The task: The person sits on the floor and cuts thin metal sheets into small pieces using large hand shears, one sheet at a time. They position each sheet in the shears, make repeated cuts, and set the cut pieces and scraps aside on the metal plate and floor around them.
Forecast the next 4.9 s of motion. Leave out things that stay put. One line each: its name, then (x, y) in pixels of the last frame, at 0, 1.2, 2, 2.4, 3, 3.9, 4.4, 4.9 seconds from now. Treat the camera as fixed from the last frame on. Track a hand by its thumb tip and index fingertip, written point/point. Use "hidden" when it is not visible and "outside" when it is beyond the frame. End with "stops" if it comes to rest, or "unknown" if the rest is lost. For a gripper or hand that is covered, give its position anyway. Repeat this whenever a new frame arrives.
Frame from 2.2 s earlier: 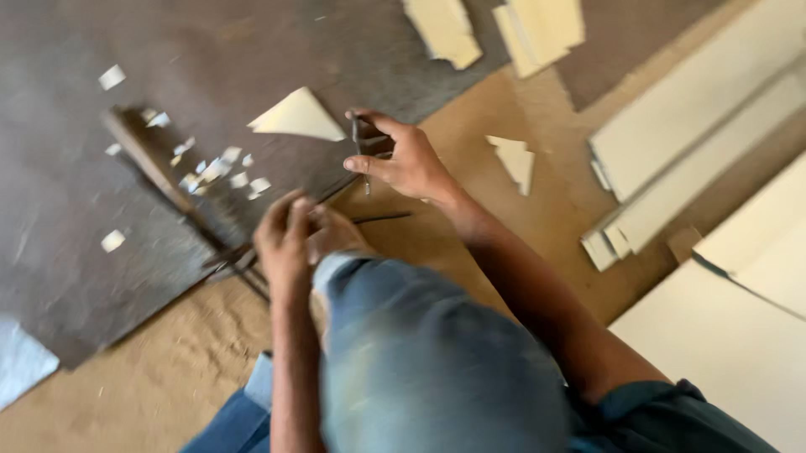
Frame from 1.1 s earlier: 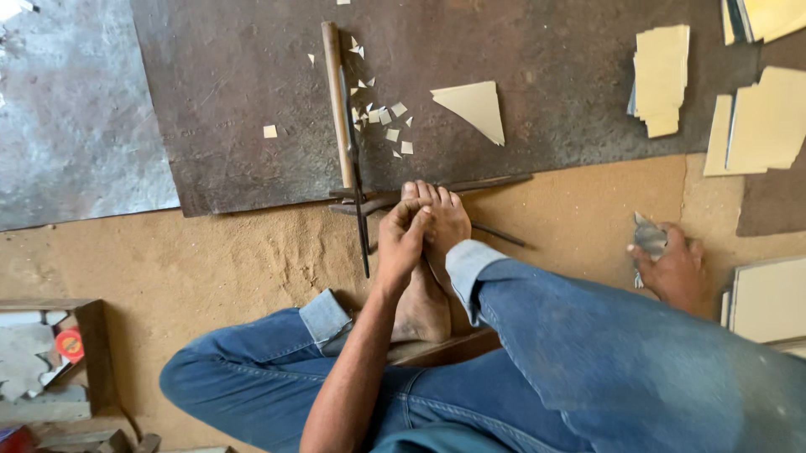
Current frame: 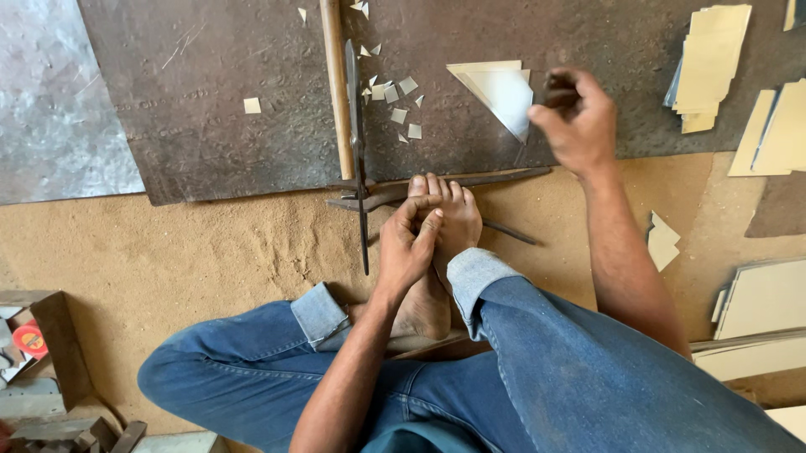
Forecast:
stack of triangular metal sheets: (504, 96) (574, 141) (564, 139) (533, 120) (508, 34) (519, 77) (496, 93) (484, 100)
loose pile of triangular metal sheets: (479, 73) (519, 95) (452, 87) stops
left hand: (439, 213)/(438, 200) (492, 110)/(498, 69) (443, 93)/(443, 88) (508, 132)/(505, 119) (475, 41)/(486, 1) (480, 114)/(471, 89) (453, 140)/(438, 106) (442, 146)/(428, 118)
right hand: (531, 106)/(547, 81) (596, 134)/(584, 112) (584, 131)/(577, 110) (538, 124)/(533, 121) (528, 39)/outside (530, 100)/(533, 50) (507, 105)/(523, 59) (485, 120)/(508, 66)

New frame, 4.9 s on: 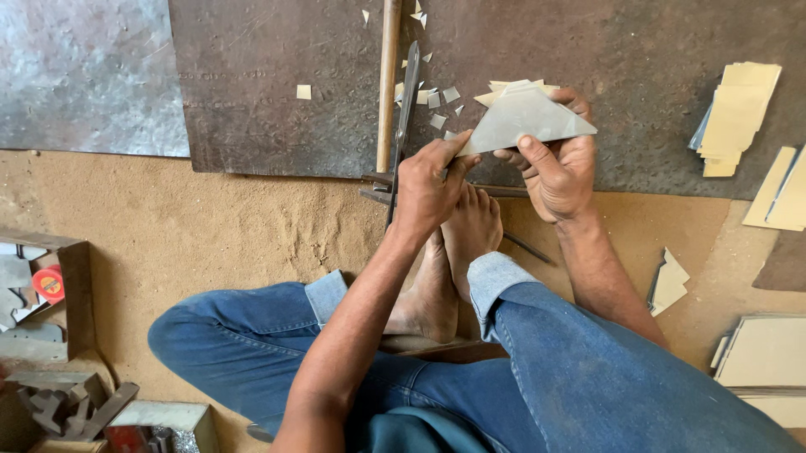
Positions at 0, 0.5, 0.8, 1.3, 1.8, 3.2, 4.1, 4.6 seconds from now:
large metal hand shears: (403, 128) (403, 128) (403, 128) (413, 141) (413, 153) (381, 131) (381, 131) (415, 131)
stack of triangular metal sheets: (523, 120) (517, 118) (509, 91) (467, 26) (451, 41) (417, 177) (440, 160) (479, 62)
left hand: (477, 157)/(468, 129) (469, 155)/(459, 131) (449, 172)/(425, 140) (408, 244)/(398, 220) (415, 242)/(388, 207) (384, 196)/(339, 150) (355, 177)/(317, 139) (410, 231)/(409, 216)
right hand: (522, 137)/(550, 91) (519, 131)/(543, 89) (515, 100)/(538, 51) (467, 34)/outside (453, 46)/(448, 38) (456, 196)/(430, 218) (436, 168)/(422, 156) (480, 63)/(484, 32)

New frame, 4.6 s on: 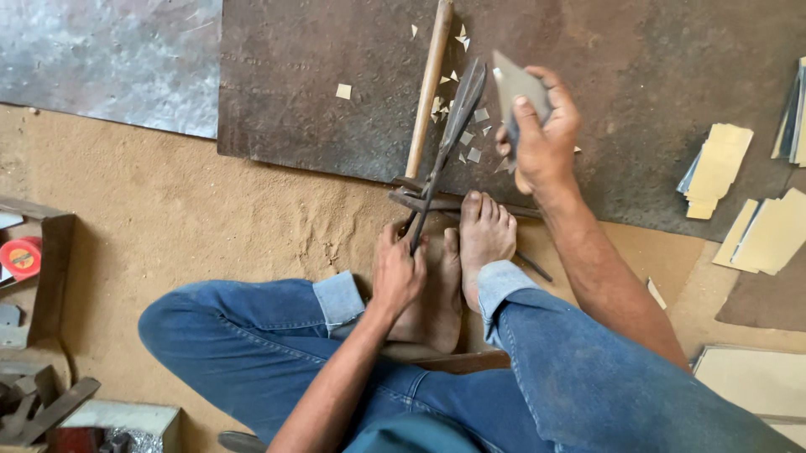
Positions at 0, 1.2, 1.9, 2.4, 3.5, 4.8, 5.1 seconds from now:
large metal hand shears: (445, 148) (449, 159) (450, 159) (447, 151) (444, 127) stops
stack of triangular metal sheets: (519, 94) (484, 128) (484, 132) (487, 115) (473, 185) (524, 142) (514, 144)
left hand: (423, 243)/(423, 228) (429, 250)/(408, 210) (432, 252)/(409, 208) (428, 240)/(407, 201) (436, 186)/(439, 178) (466, 183)/(465, 167) (460, 182)/(460, 163)
right hand: (520, 95)/(527, 70) (481, 125)/(487, 105) (482, 134)/(490, 113) (484, 114)/(486, 91) (489, 206)/(484, 134) (524, 155)/(547, 119) (513, 160)/(538, 122)

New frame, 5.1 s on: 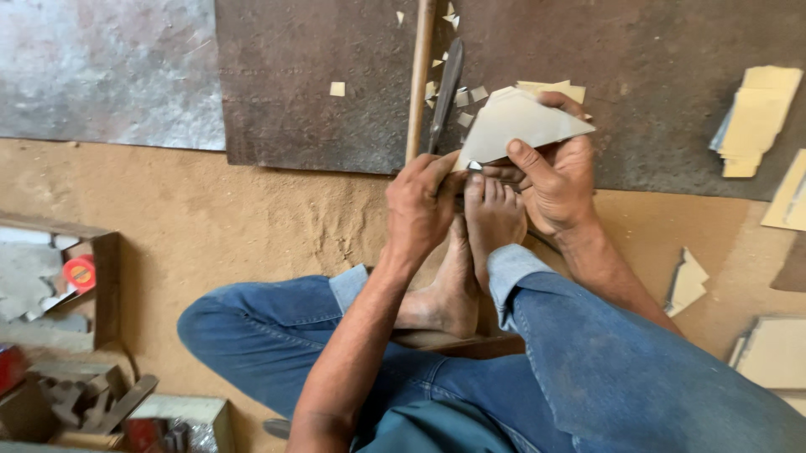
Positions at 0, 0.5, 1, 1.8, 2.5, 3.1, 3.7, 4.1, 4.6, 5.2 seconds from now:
large metal hand shears: (440, 116) (440, 116) (431, 138) (429, 142) (433, 147) (434, 147) (433, 144) (434, 139) (451, 97) (451, 97)
stack of triangular metal sheets: (516, 123) (493, 130) (564, 9) (467, 42) (467, 56) (466, 62) (465, 61) (466, 62) (549, 25) (528, 97)
left hand: (463, 170)/(461, 150) (446, 172)/(443, 155) (426, 217)/(406, 206) (427, 232)/(404, 203) (433, 236)/(405, 199) (434, 246)/(408, 200) (432, 237)/(406, 193) (432, 241)/(411, 196) (478, 133)/(447, 86) (475, 185)/(471, 150)
right hand: (516, 141)/(541, 96) (506, 145)/(517, 104) (567, 26)/outside (460, 50)/(468, 23) (463, 64)/(479, 26) (460, 68)/(463, 53) (470, 67)/(476, 38) (471, 69)/(477, 35) (553, 40)/outside (548, 110)/(547, 106)

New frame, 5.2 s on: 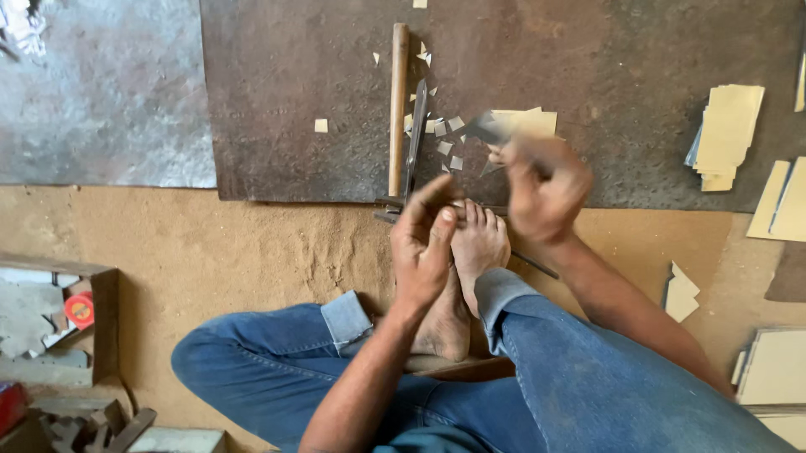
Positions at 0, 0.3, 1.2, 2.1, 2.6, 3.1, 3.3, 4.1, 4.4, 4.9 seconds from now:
large metal hand shears: (414, 151) (414, 151) (414, 151) (412, 176) (424, 174) (432, 174) (432, 178) (413, 167) stops
stack of triangular metal sheets: (494, 130) (508, 113) (473, 205) (459, 141) (461, 148) (463, 151) (470, 143) (488, 130) (508, 150) (498, 151)
left hand: (450, 215)/(446, 181) (444, 210)/(413, 180) (452, 186)/(469, 106) (420, 268)/(408, 244) (432, 266)/(400, 232) (431, 276)/(402, 230) (428, 273)/(403, 229) (476, 179)/(463, 161) (472, 187)/(479, 160) (469, 196)/(451, 171)
right hand: (513, 142)/(513, 138) (518, 125)/(512, 122) (474, 204)/(454, 172) (455, 145)/(448, 119) (456, 148)/(458, 117) (459, 152)/(459, 124) (466, 145)/(458, 118) (491, 142)/(499, 101) (500, 167)/(517, 124) (509, 172)/(524, 127)

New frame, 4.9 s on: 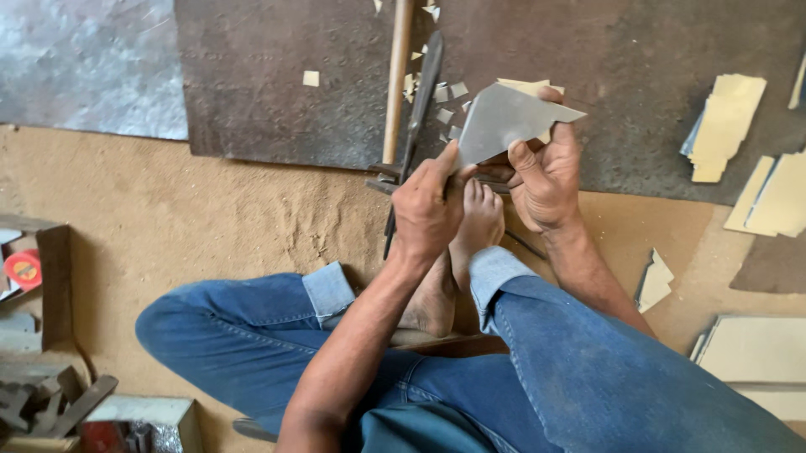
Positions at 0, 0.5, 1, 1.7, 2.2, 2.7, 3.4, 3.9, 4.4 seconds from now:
large metal hand shears: (413, 132) (420, 129) (411, 142) (417, 143) (405, 148) (522, 101) stops
stack of triangular metal sheets: (508, 121) (523, 8) (462, 35) (464, 31) outside (428, 124) (416, 127) (461, 150) (420, 172)
left hand: (472, 167)/(456, 139) (408, 221)/(407, 214) (416, 232)/(394, 203) (413, 231)/(394, 193) (412, 231)/(382, 197) (411, 145)/(406, 130) (396, 142)/(387, 130) (427, 156)/(415, 161) (410, 179)/(410, 165)
right hand: (518, 145)/(538, 96) (524, 19)/outside (467, 43)/(477, 13) (468, 44)/(483, 17) outside (475, 160)/(484, 140) (449, 189)/(457, 176) (493, 156)/(503, 82) (429, 193)/(413, 151)

